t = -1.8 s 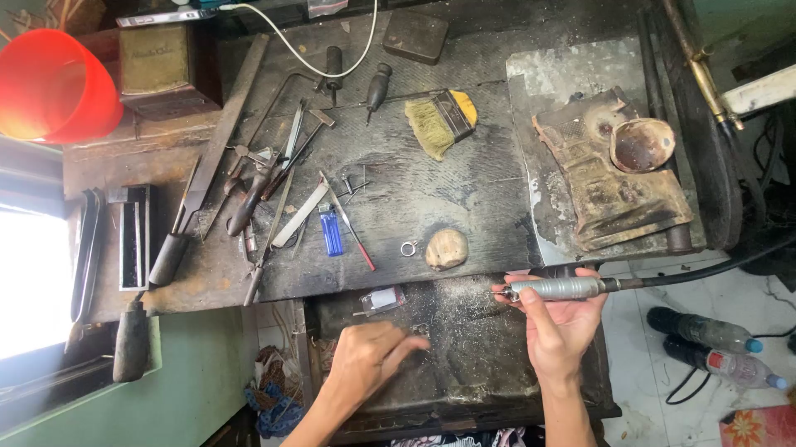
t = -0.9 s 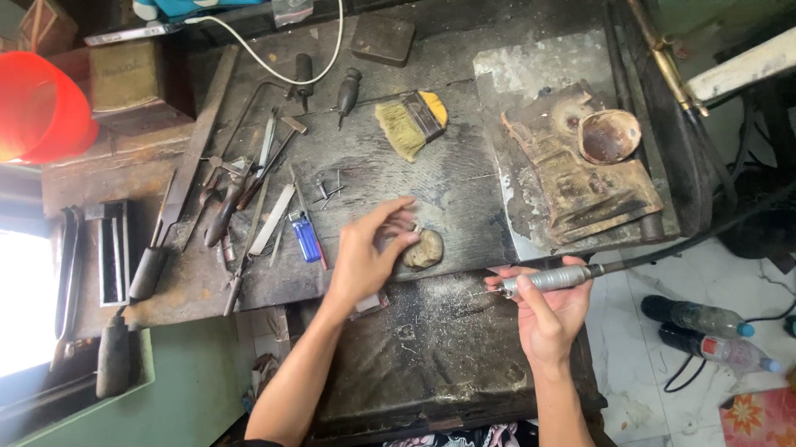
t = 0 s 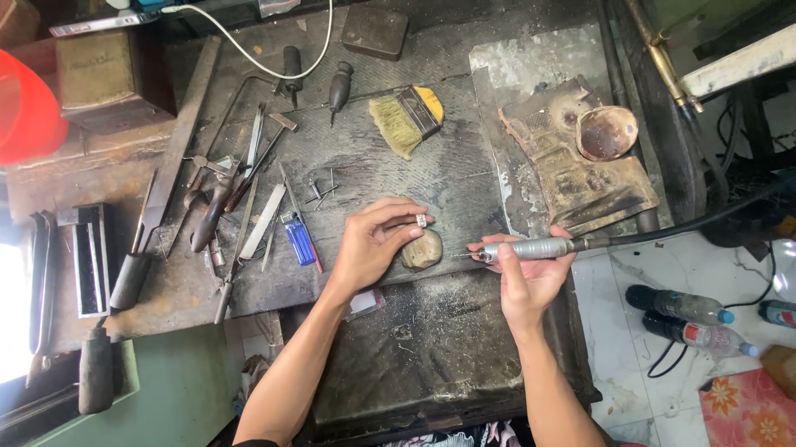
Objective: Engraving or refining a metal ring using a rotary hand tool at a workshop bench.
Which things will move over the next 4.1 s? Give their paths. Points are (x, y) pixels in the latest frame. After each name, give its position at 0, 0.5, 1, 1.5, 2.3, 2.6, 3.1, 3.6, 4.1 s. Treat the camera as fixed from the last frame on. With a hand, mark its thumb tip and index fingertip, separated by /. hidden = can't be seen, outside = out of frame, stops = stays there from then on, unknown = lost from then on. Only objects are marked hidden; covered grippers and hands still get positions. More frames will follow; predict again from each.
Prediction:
silver rotary tool handpiece: (535, 250) (535, 250) (534, 247) (535, 249) (536, 248) (536, 227) (521, 194) (497, 223) (498, 233)
small silver ring: (422, 221) (419, 218) (419, 218) (416, 220) (417, 218) (420, 223) (416, 239) stops
left hand: (423, 228)/(425, 206) (421, 229)/(422, 203) (422, 228)/(421, 202) (422, 228)/(418, 204) (421, 229)/(421, 217) (419, 234)/(416, 214) (411, 244)/(411, 238) (403, 243)/(400, 241) (403, 242)/(400, 243)
right hand: (502, 249)/(548, 228) (504, 248)/(550, 230) (504, 246)/(550, 227) (504, 247)/(549, 228) (507, 248)/(550, 229) (506, 210)/(557, 202) (537, 165)/(504, 200) (496, 192)/(486, 219) (496, 202)/(491, 221)

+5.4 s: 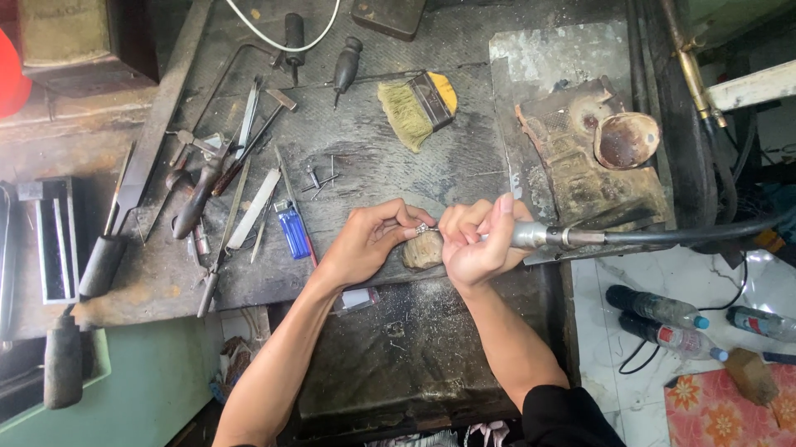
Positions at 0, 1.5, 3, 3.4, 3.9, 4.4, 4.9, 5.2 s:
right hand: (513, 197)/(492, 229) (506, 196)/(496, 223) (489, 199)/(485, 229) (488, 197)/(482, 227) (490, 198)/(485, 227) (492, 197)/(488, 227) (492, 198)/(488, 228) (482, 198)/(480, 226)

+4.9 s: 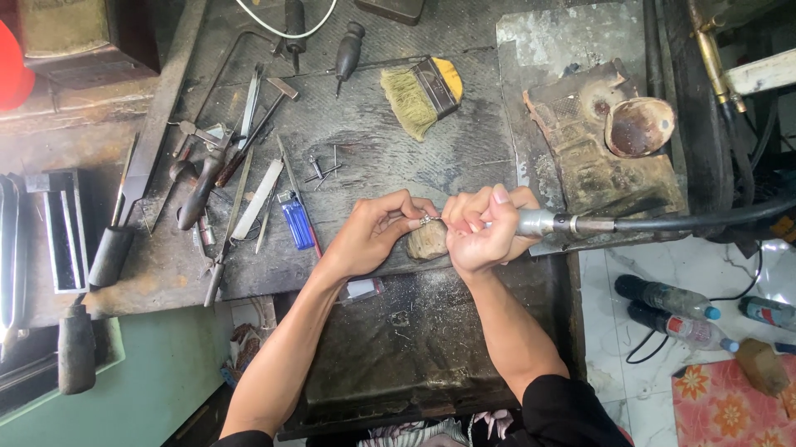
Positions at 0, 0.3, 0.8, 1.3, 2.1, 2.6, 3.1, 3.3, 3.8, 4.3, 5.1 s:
silver rotary tool handpiece: (521, 222) (516, 221) (515, 220) (512, 215) (511, 215) (509, 211) (509, 210) (511, 212) (540, 212) (531, 219) (513, 238)
right hand: (504, 188)/(498, 219) (492, 189)/(490, 217) (488, 187)/(488, 216) (480, 185)/(481, 216) (476, 185)/(481, 215) (472, 185)/(478, 213) (473, 183)/(478, 211) (476, 183)/(481, 213) (519, 177)/(514, 209) (522, 180)/(500, 226) (481, 209)/(484, 235)

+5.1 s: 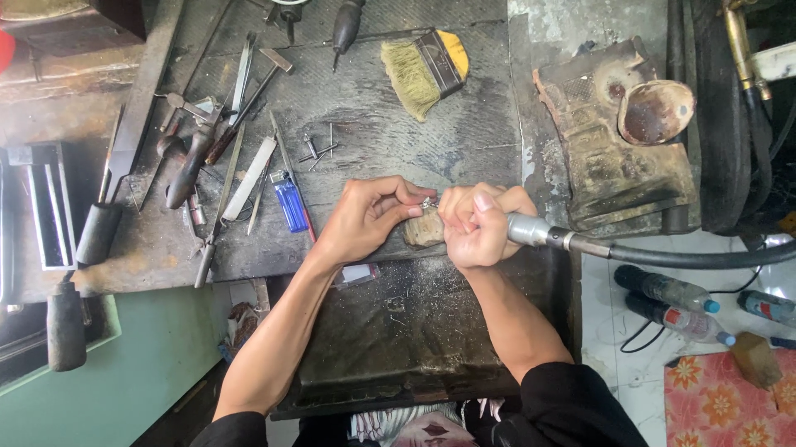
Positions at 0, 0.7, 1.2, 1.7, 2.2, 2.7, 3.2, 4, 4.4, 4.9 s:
silver rotary tool handpiece: (516, 227) (511, 212) (506, 207) (509, 203) (529, 209) (552, 210) (576, 209) (604, 216) (647, 222) (701, 230)
small silver ring: (427, 202) (426, 203) (425, 203) (426, 201) (425, 201) (421, 199) (408, 178) hidden hidden (391, 180)
left hand: (419, 212)/(412, 211) (419, 210)/(410, 211) (418, 210)/(410, 212) (417, 209)/(409, 211) (417, 208)/(417, 208) (416, 208)/(419, 192) (392, 173)/(400, 166) (388, 180)/(397, 171) (436, 228)/(443, 192) (437, 222)/(435, 197)
right hand: (484, 196)/(485, 222) (469, 187)/(480, 211) (464, 182)/(477, 207) (468, 179)/(478, 205) (490, 183)/(496, 210) (517, 182)/(520, 208) (542, 183)/(546, 208) (573, 186)/(568, 218) (624, 190)/(614, 228) (678, 198)/(675, 220)

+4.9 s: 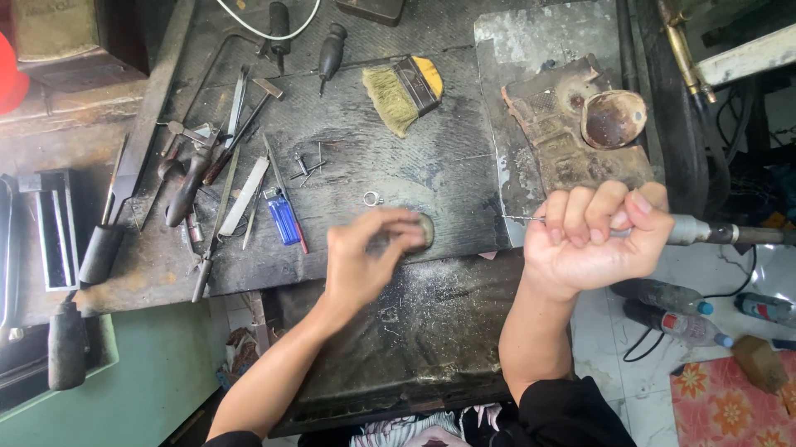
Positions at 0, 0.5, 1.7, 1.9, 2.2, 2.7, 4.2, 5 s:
silver rotary tool handpiece: (659, 228) (659, 224) (632, 220) (597, 219) (577, 222) (581, 219) (562, 202) (518, 204)
small silver ring: (372, 199) (372, 199) (372, 199) (372, 199) (372, 199) (372, 199) (414, 211) (410, 214)
white wax stick: (244, 196) (244, 196) (253, 186) (361, 224) (425, 239) (429, 241) (284, 210) (284, 210)
left hand: (422, 236)/(419, 213) (402, 317)/(416, 300) (253, 192)/(249, 187) (356, 231)/(362, 218) (419, 243)/(428, 232) (424, 248)/(433, 239) (408, 216)/(417, 194) (403, 223)/(406, 211)
right hand: (635, 201)/(635, 221) (640, 197)/(635, 219) (609, 191)/(606, 225) (568, 191)/(568, 221) (544, 195)/(549, 228) (550, 194)/(553, 225) (537, 173)/(536, 199) (488, 176)/(494, 205)

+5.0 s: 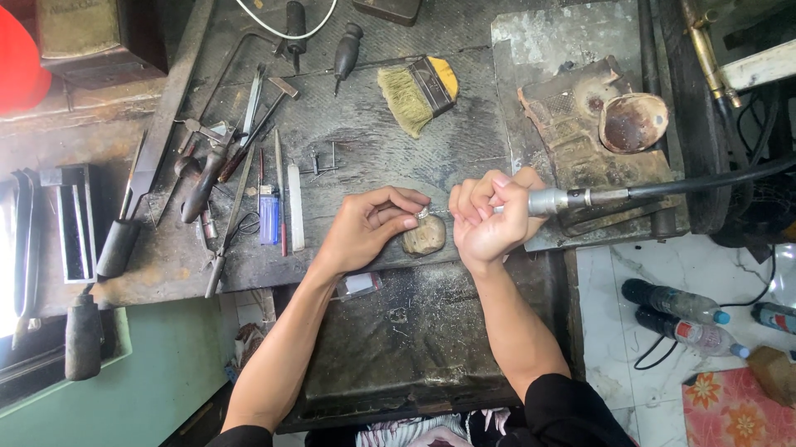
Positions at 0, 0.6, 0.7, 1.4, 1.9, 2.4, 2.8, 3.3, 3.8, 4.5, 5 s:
silver rotary tool handpiece: (532, 204) (519, 207) (516, 210) (514, 213) (513, 212) (512, 212) (512, 212) (510, 212) (508, 212) (505, 216) (501, 214)
right hand: (502, 176)/(508, 205) (487, 178)/(495, 208) (484, 181)/(491, 211) (483, 182)/(489, 212) (483, 183)/(489, 212) (482, 183)/(488, 212) (480, 183)/(486, 211) (478, 182)/(484, 211) (476, 180)/(483, 211) (468, 189)/(477, 216) (464, 189)/(473, 215)

